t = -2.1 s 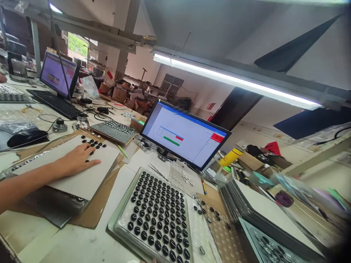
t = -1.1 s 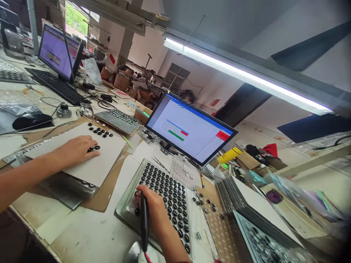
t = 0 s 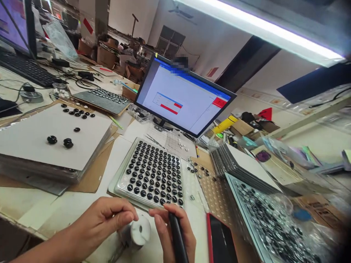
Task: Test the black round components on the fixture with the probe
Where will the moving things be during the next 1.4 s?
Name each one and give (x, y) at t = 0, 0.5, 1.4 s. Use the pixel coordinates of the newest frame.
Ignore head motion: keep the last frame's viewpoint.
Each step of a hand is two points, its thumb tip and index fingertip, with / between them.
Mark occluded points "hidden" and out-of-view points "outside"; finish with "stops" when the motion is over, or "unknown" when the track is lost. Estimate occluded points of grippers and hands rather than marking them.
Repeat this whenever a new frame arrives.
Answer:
black test probe with red cable: (178, 237) (185, 248) (178, 248)
left hand: (136, 212)/(135, 227) (136, 217)/(137, 223) (131, 232)/(141, 225)
right hand: (159, 214)/(163, 207) (165, 220)/(169, 213) (158, 226)/(166, 213)

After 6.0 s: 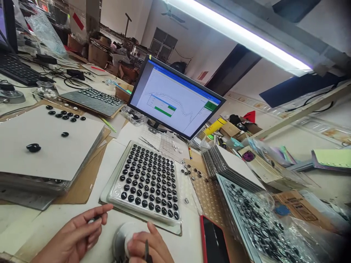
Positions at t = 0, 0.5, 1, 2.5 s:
black test probe with red cable: hidden (131, 217) (159, 233) outside
left hand: (103, 216)/(108, 207) (98, 210)/(101, 226) (99, 210)/(103, 209) (139, 245)/(136, 243)

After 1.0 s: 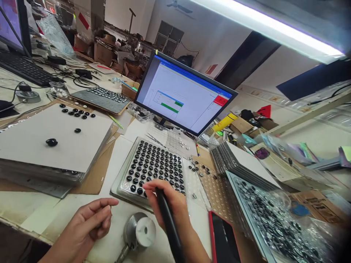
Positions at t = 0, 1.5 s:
black test probe with red cable: (169, 223) (193, 255)
left hand: (112, 199)/(115, 200) (150, 233)/(147, 232)
right hand: (148, 190)/(145, 186) (171, 227)/(176, 223)

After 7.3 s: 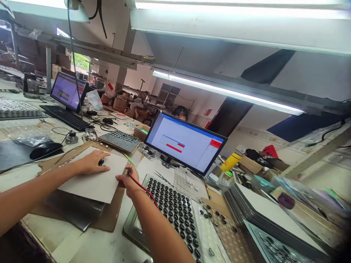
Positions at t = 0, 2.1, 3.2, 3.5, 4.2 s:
black test probe with red cable: (128, 172) outside outside outside (196, 240)
white cardboard sheet: (94, 178) (232, 238) (246, 255) (203, 233) (167, 218)
black round component: hidden outside (144, 217) hidden hidden
left hand: (108, 165)/(111, 158) (132, 219)/(131, 219) (141, 226)/(146, 234) (142, 209)/(146, 204) (150, 225)/(150, 207)
right hand: (121, 166)/(122, 165) (254, 254)/(263, 251) (239, 260)/(243, 259) (228, 238)/(238, 235) (193, 230)/(193, 216)

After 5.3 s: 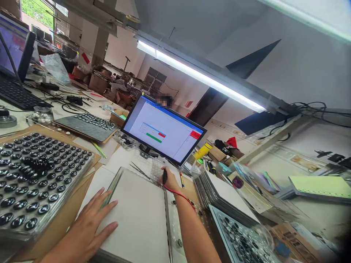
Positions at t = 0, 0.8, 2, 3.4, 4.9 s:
black test probe with red cable: (165, 177) (181, 176) outside outside outside
empty clear plastic tray: (160, 172) (163, 175) (150, 211) (135, 217) (236, 214)
left hand: (114, 218)/(118, 203) (113, 225)/(116, 205) (88, 233)/(96, 206) (111, 257)/(120, 218) unknown
right hand: (160, 172)/(161, 169) (173, 167)/(175, 165) (199, 250)/(216, 239) (169, 241)/(176, 229) (221, 255)/(237, 260)

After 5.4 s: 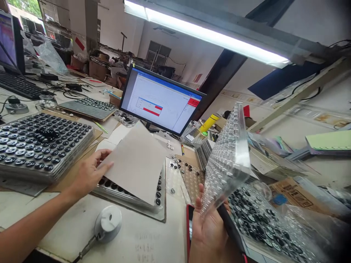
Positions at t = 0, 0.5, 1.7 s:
black test probe with red cable: (229, 226) (229, 224) (188, 200)
white cardboard sheet: (136, 162) (136, 169) (134, 174)
empty clear plastic tray: (226, 161) (225, 165) (138, 165)
left hand: (115, 159)/(114, 153) (132, 133)/(134, 130) (121, 153)/(123, 145)
right hand: (206, 191)/(221, 195) (208, 193)/(221, 197) (172, 176)/(185, 174)

